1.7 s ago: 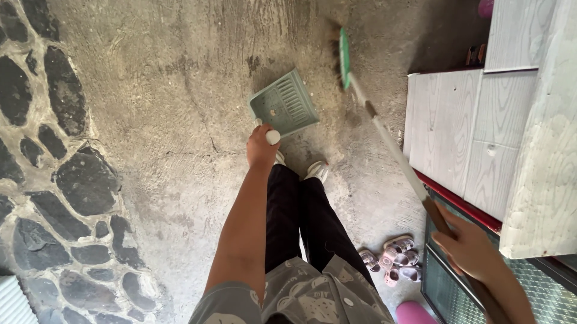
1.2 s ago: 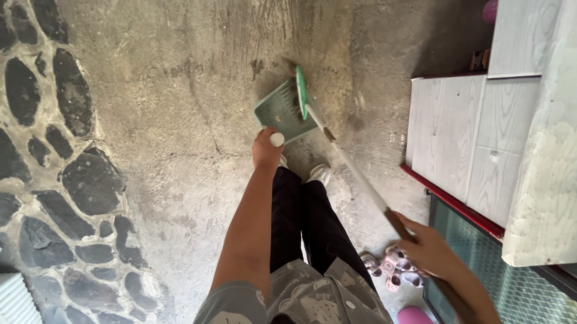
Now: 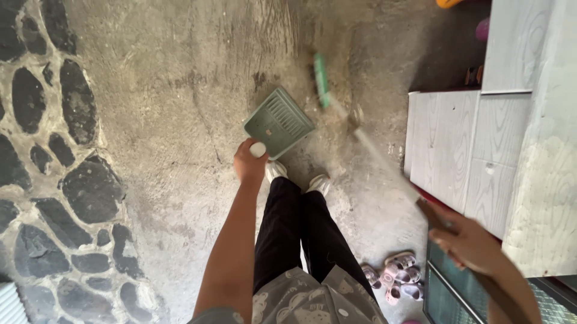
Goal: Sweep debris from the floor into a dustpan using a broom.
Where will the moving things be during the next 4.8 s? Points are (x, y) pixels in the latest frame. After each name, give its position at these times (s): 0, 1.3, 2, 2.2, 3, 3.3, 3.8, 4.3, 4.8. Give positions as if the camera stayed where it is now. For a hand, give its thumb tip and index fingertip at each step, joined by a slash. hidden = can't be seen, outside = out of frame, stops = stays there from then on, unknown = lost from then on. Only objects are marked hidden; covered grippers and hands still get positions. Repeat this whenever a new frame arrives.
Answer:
green long-handled dustpan: (279, 122) (253, 115) (230, 127) (230, 120) (267, 169) (267, 178) (266, 179) (271, 179) (261, 181)
broom with green head: (383, 162) (337, 119) (288, 156) (318, 155) (415, 217) (368, 236) (344, 252) (391, 209) (325, 244)
left hand: (266, 154)/(258, 144) (245, 153)/(236, 148) (234, 155)/(223, 151) (230, 161)/(222, 156) (263, 208)/(257, 197) (270, 211)/(264, 202) (261, 213)/(252, 200) (259, 218)/(252, 210) (259, 218)/(252, 209)
right hand: (427, 234)/(425, 213) (384, 181)/(379, 151) (341, 210)/(329, 177) (368, 217)/(361, 186) (416, 265)/(421, 250) (379, 303)/(387, 269) outside/(380, 295) (389, 255)/(400, 232) (360, 316)/(358, 276)

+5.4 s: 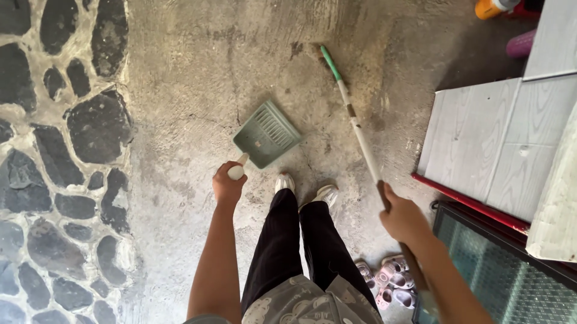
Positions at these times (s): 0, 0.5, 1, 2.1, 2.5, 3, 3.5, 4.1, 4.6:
green long-handled dustpan: (266, 135) (248, 145) (226, 152) (250, 176) (292, 203) (340, 248) (388, 275) outside outside
broom with green head: (364, 148) (309, 193) (316, 141) (357, 209) (391, 259) (412, 264) outside outside outside
left hand: (244, 176)/(240, 167) (243, 175)/(235, 166) (214, 196)/(206, 189) (228, 225)/(221, 216) (251, 260)/(247, 249) (277, 289)/(276, 281) (308, 293)/(314, 285) outside outside
right hand: (384, 210)/(387, 180) (352, 256)/(344, 224) (342, 201)/(343, 170) (380, 262)/(371, 260) (418, 272)/(406, 270) (443, 287)/(435, 284) outside outside outside

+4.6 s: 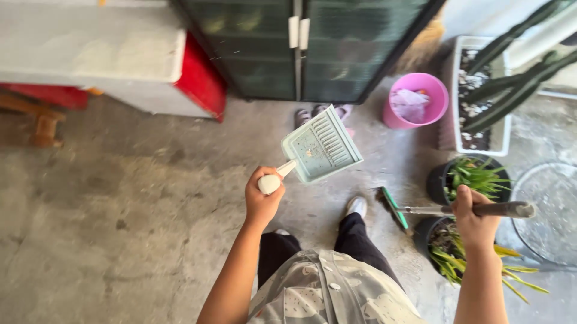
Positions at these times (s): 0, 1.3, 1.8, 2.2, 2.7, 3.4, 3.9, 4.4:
green long-handled dustpan: (321, 146) (396, 44) (395, 64) (401, 58) (382, 82) (389, 86) (393, 72) (399, 56)
broom with green head: (433, 211) (438, 176) (424, 173) (423, 175) (419, 172) stops
left hand: (282, 184)/(277, 180) (408, 95)/(418, 92) (368, 153)/(366, 156) (361, 158)/(359, 160) (340, 173)/(339, 173) (347, 175)/(345, 175) (348, 168)/(346, 168) (367, 147)/(368, 149)
right hand: (463, 188)/(456, 206) (453, 167)/(448, 182) (436, 172)/(430, 185) (437, 172)/(431, 185) (432, 171)/(425, 180) (429, 171)/(423, 182) (429, 172)/(424, 184) (425, 168)/(423, 182)

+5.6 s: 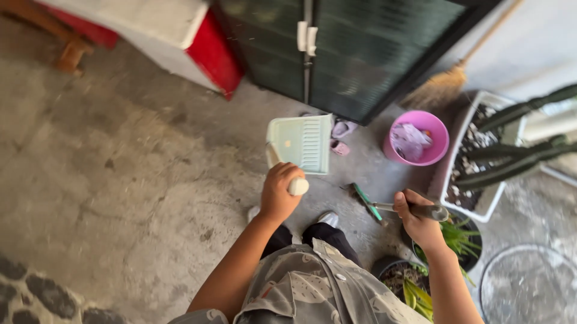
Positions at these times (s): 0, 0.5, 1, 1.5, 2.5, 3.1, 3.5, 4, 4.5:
green long-handled dustpan: (299, 144) (96, 223) outside (19, 209) (36, 127) (41, 121) (49, 126) (72, 133) (89, 125)
broom with green head: (392, 208) (256, 199) (202, 192) (241, 171) (206, 112) (198, 114) (192, 112) (192, 111) (183, 113)
left hand: (304, 182)/(300, 179) (162, 222)/(153, 221) (110, 235)/(100, 236) (114, 208)/(102, 205) (125, 155)/(116, 159) (128, 151)/(122, 154) (136, 153)/(128, 156) (147, 154)/(142, 157) (158, 162)/(149, 160)
right hand: (396, 194)/(397, 206) (260, 189)/(268, 198) (209, 203)/(210, 200) (254, 175)/(258, 177) (221, 130)/(225, 131) (216, 134)/(220, 132) (207, 130)/(215, 128) (208, 132)/(215, 130) (199, 137)/(208, 133)

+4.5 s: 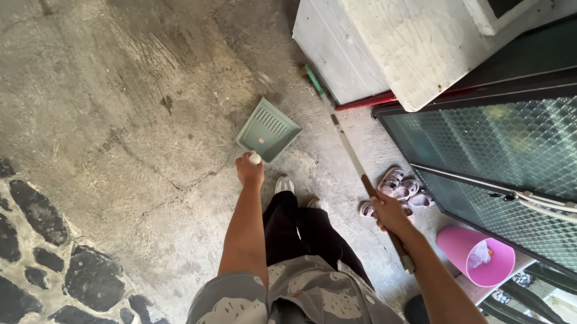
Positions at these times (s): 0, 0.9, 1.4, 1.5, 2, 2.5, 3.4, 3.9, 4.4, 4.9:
broom with green head: (351, 151) (333, 168) (336, 149) (337, 146) (333, 154) (335, 145) (336, 145) (338, 138) (327, 153) (335, 123)
left hand: (263, 162)/(251, 153) (350, 199)/(359, 176) (353, 172)/(354, 169) (352, 174)/(352, 166) (364, 183)/(356, 184) (363, 182)/(342, 179) (359, 174)/(341, 178) (367, 167)/(346, 170) (367, 174)/(345, 184) (274, 167)/(267, 142)
right hand: (372, 200)/(371, 191) (360, 203)/(357, 197) (353, 226)/(348, 216) (348, 217)/(343, 208) (365, 221)/(366, 212) (343, 203)/(346, 203) (340, 202)/(352, 212) (343, 195)/(354, 206) (351, 207)/(366, 218) (347, 166)/(348, 162)

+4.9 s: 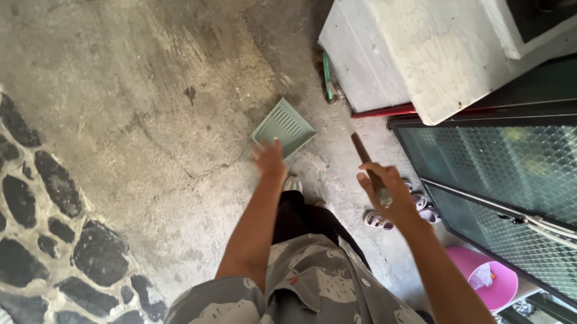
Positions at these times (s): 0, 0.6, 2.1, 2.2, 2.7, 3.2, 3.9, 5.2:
green long-handled dustpan: (283, 129) (268, 123) (224, 163) (224, 162) (203, 168) (200, 210) (244, 297) outside
broom with green head: (350, 129) (351, 134) (306, 183) (314, 172) (298, 155) (322, 180) (331, 271) outside
left hand: (281, 166)/(276, 140) (275, 168)/(269, 157) (249, 190)/(244, 180) (245, 195)/(237, 185) (239, 206)/(231, 198) (226, 240)/(222, 230) (248, 290)/(246, 277) outside/(438, 316)
right hand: (357, 173)/(359, 169) (358, 160)/(366, 148) (348, 217)/(340, 197) (356, 208)/(348, 188) (334, 183)/(318, 166) (369, 221)/(355, 194) (371, 309)/(362, 286) outside

